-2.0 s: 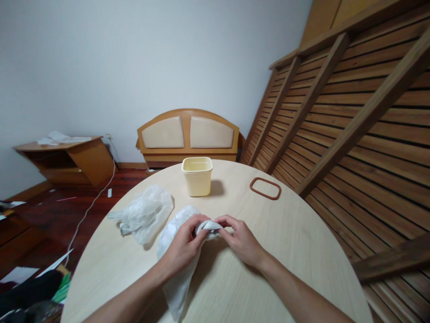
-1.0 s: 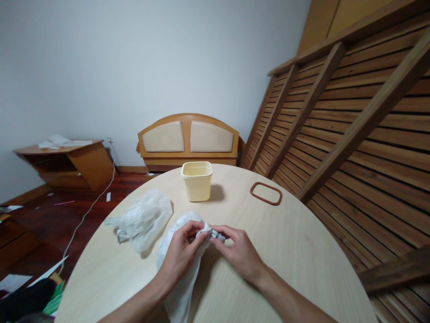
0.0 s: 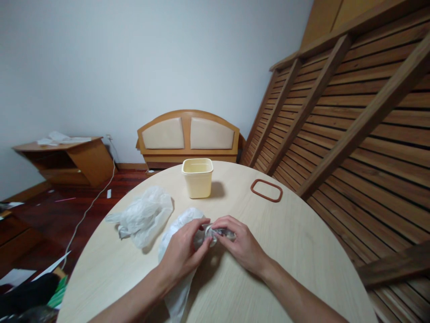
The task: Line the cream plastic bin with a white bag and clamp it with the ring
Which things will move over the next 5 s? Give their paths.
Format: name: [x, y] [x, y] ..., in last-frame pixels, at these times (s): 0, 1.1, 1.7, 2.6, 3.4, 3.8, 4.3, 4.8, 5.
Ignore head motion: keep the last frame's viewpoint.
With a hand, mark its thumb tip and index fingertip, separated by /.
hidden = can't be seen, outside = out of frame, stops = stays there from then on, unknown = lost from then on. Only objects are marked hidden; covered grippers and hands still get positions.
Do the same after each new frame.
knotted white plastic bag: [183, 269] [215, 242] [220, 239] [298, 215] [287, 207] stops
loose white plastic bag: [144, 216] [144, 216] [144, 216] [144, 216] [144, 216] [144, 216] [157, 207] [205, 244] [204, 244]
left hand: [209, 239]/[211, 224] [213, 257]/[212, 218] [214, 247]/[215, 219] [209, 244]/[212, 234] [209, 244]/[213, 233] [187, 219]/[189, 208] [177, 215]/[173, 204] [193, 223]/[196, 204] [187, 212]/[187, 203]
right hand: [215, 233]/[211, 228] [230, 234]/[221, 219] [220, 266]/[211, 216] [278, 209]/[292, 202] [268, 204]/[282, 195] [244, 211]/[250, 198] [230, 220]/[232, 207] [222, 227]/[222, 207] [224, 230]/[219, 218]

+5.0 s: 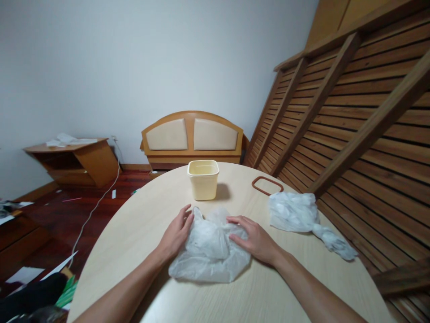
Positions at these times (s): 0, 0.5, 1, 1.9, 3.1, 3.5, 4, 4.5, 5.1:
loose white plastic bag: [212, 249] [220, 232] [219, 230] [226, 219] [238, 217] [233, 216] [229, 223] [222, 233] [215, 234]
left hand: [193, 215]/[193, 206] [195, 212]/[192, 213] [202, 228]/[197, 224] [200, 222]/[203, 224] [207, 233]/[214, 218] [207, 231]/[209, 221] [214, 240]/[216, 221] [203, 229]/[209, 229] [190, 210]/[190, 212]
right hand: [231, 234]/[226, 221] [250, 212]/[243, 210] [237, 232]/[229, 225] [242, 239]/[228, 212] [269, 210]/[257, 207] [243, 231]/[236, 217] [239, 230]/[235, 230] [246, 237]/[230, 220] [257, 217]/[251, 207]

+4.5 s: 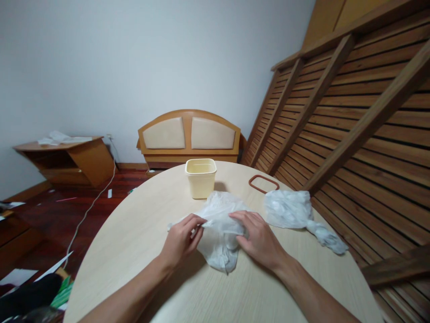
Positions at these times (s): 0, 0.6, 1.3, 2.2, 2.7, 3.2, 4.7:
loose white plastic bag: [220, 230] [213, 230] [200, 229] [212, 223] [210, 220] [216, 221] [218, 217]
left hand: [201, 226]/[207, 226] [188, 207]/[188, 210] [163, 197]/[163, 196] [167, 198]/[167, 199] [164, 197]/[164, 197] [163, 202]/[165, 194] [214, 237]/[218, 234]
right hand: [243, 234]/[228, 218] [254, 215]/[249, 204] [239, 226]/[238, 216] [262, 198]/[257, 195] [260, 202]/[256, 196] [254, 215]/[253, 200] [264, 209]/[257, 193]

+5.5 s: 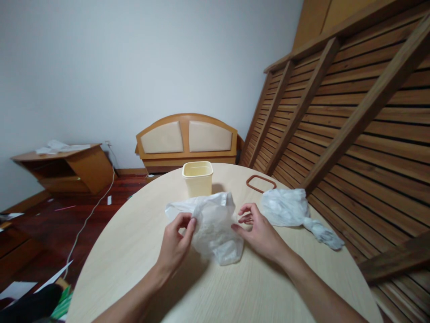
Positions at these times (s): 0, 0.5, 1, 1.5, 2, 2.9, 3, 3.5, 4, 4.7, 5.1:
loose white plastic bag: [214, 226] [205, 214] [213, 211] [209, 206] [216, 202] [228, 241] [230, 241] [223, 246] [220, 251] [213, 247] [206, 252]
left hand: [195, 220]/[196, 222] [173, 203]/[172, 204] [167, 200]/[167, 202] [184, 208]/[170, 191] [182, 207]/[173, 194] [206, 242]/[216, 232] [211, 252]/[223, 255] [196, 223]/[202, 221] [188, 222]/[192, 222] [171, 208]/[174, 207] [164, 205]/[164, 208]
right hand: [232, 225]/[239, 213] [247, 226]/[237, 220] [259, 206]/[257, 204] [237, 224]/[236, 225] [263, 203]/[256, 202] [252, 209]/[252, 199] [254, 206]/[253, 202] [237, 237]/[230, 232] [231, 241]/[239, 237] [235, 247]/[233, 250] [235, 232]/[227, 229]

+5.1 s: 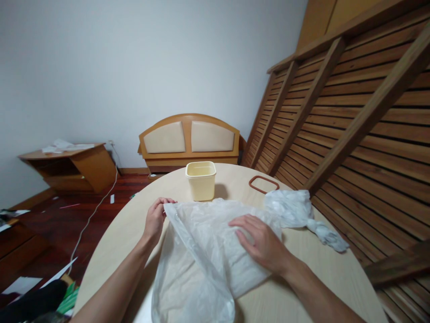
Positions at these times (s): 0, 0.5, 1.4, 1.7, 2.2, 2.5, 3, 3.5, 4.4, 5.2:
loose white plastic bag: [210, 251] [216, 255] [225, 277] [226, 267] [232, 241] [238, 239] [224, 226] [218, 224] [211, 215] [207, 217]
left hand: [168, 204]/[168, 207] [176, 212]/[174, 218] [190, 225]/[184, 217] [185, 209]/[177, 205] [180, 208]/[179, 206] [222, 286]/[233, 277] [192, 217]/[196, 218] [187, 212]/[185, 210] [199, 232]/[204, 232] [151, 198]/[148, 198]
right hand: [239, 232]/[231, 229] [256, 211]/[252, 214] [240, 231]/[234, 220] [249, 215]/[246, 211] [273, 193]/[274, 187] [268, 201]/[269, 186] [269, 207]/[272, 213] [259, 217]/[258, 207] [251, 225]/[252, 196] [274, 209]/[270, 203]

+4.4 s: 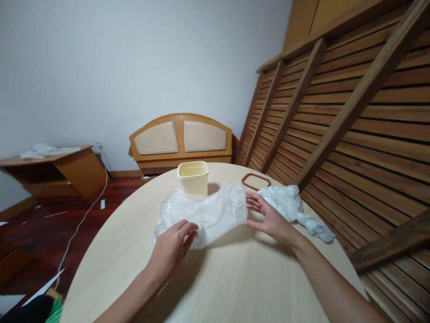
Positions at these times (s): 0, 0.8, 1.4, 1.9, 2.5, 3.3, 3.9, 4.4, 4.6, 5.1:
loose white plastic bag: [204, 215] [200, 217] [198, 220] [202, 220] [213, 227] [217, 237] [214, 238] [215, 251] [214, 250] [215, 247]
left hand: [192, 233]/[197, 233] [141, 201]/[138, 202] [151, 199]/[148, 198] [148, 199]/[145, 198] [154, 211]/[157, 207] [185, 256]/[187, 237] [198, 240]/[199, 214] [207, 273]/[207, 220] [203, 267]/[203, 212] [212, 281]/[209, 228]
right hand: [244, 222]/[243, 194] [265, 205]/[261, 199] [244, 224]/[236, 216] [252, 204]/[252, 207] [271, 198]/[259, 207] [245, 224]/[240, 217] [237, 230]/[227, 227] [229, 281]/[216, 222] [230, 281]/[217, 224] [236, 241]/[223, 219]

